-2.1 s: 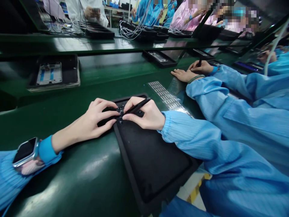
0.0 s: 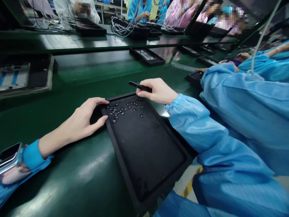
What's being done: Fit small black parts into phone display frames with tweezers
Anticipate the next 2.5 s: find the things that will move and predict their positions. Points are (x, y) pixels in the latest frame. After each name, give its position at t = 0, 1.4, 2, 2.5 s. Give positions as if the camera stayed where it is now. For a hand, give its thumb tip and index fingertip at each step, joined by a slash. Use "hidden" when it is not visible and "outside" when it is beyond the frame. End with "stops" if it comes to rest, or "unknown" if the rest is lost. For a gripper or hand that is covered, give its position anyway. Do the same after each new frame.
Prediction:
black tweezers: (141, 87) (142, 93) (144, 97) (142, 99)
right hand: (138, 93)/(139, 95) (140, 96)/(140, 96) (142, 101)/(142, 101) (142, 104)/(140, 103)

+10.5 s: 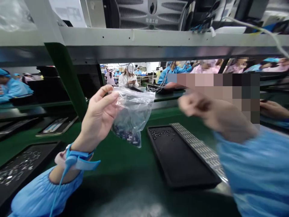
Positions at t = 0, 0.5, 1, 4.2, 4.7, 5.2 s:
black tweezers: hidden (153, 121) (152, 120) (253, 96) (251, 99) (156, 118)
left hand: (118, 94)/(114, 88) (121, 99)/(116, 97) (121, 97)/(117, 96) unknown

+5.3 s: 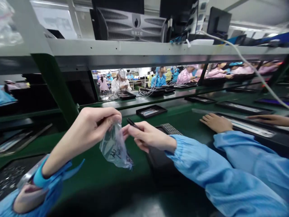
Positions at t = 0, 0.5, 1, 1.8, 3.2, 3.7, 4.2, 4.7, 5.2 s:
black tweezers: (134, 125) (136, 132) (137, 132) (137, 129) (146, 125) (141, 129) (120, 158) (125, 150) (132, 146)
clear zip bag for small black parts: (116, 146) (123, 136) (122, 135) (122, 132) (128, 139) (129, 142) (115, 149) (121, 152) (124, 154)
left hand: (122, 118)/(119, 125) (121, 108)/(122, 107) (116, 107)/(120, 105) (107, 103)/(113, 108) (129, 154)/(127, 144) (126, 152)/(124, 149) (115, 142)/(117, 146) (126, 146)/(119, 155) (126, 143)/(124, 156)
right hand: (128, 128)/(120, 135) (135, 122)/(132, 149) (130, 158)/(134, 149) (129, 152)/(135, 147) (132, 129)/(137, 143) (131, 130)/(126, 139) (121, 160)/(118, 149) (119, 157)/(121, 154) (126, 149)/(128, 159)

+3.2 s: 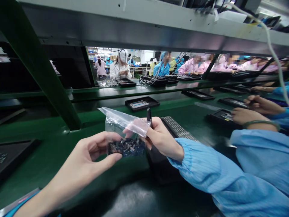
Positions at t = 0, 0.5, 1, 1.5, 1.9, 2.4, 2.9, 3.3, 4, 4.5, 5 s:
black tweezers: (149, 119) (140, 122) (114, 151) (120, 145) (129, 141) (128, 139) (132, 124) (147, 133) (183, 119) (172, 116) (179, 115)
clear zip bag for small black parts: (125, 134) (125, 136) (109, 141) (115, 148) (119, 149) (118, 148) (118, 141) (141, 115) (163, 128) (159, 130) (159, 125)
left hand: (125, 153)/(123, 139) (121, 147)/(119, 143) (109, 134)/(112, 138) (122, 142)/(113, 151) (122, 138)/(118, 151) (124, 141)/(121, 146) (113, 135)/(106, 141) (135, 104)/(135, 109) (156, 118)/(153, 121) (168, 114)/(165, 116) (168, 110)/(164, 113)
right hand: (132, 124)/(136, 140) (128, 123)/(122, 131) (115, 154)/(113, 141) (112, 153)/(116, 149) (122, 144)/(123, 154) (124, 144)/(125, 147) (129, 131)/(133, 134) (141, 117)/(134, 128) (173, 121)/(175, 124) (165, 121)/(164, 119) (171, 117)/(169, 119)

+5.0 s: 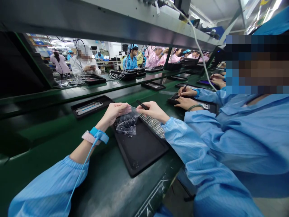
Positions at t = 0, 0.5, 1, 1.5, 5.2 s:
black tweezers: (144, 106) (147, 102) (148, 102) (148, 100) (139, 120)
clear zip bag for small black parts: (127, 121) (130, 117) (131, 113) (130, 111) hidden
left hand: (131, 104)/(130, 107) (130, 101)/(130, 104) (131, 98)/(131, 102) (129, 95)/(130, 99) unknown
right hand: (136, 110)/(137, 112) (138, 105)/(139, 108) (138, 104)/(139, 103) (137, 101)/(138, 101) (131, 121)/(136, 124)

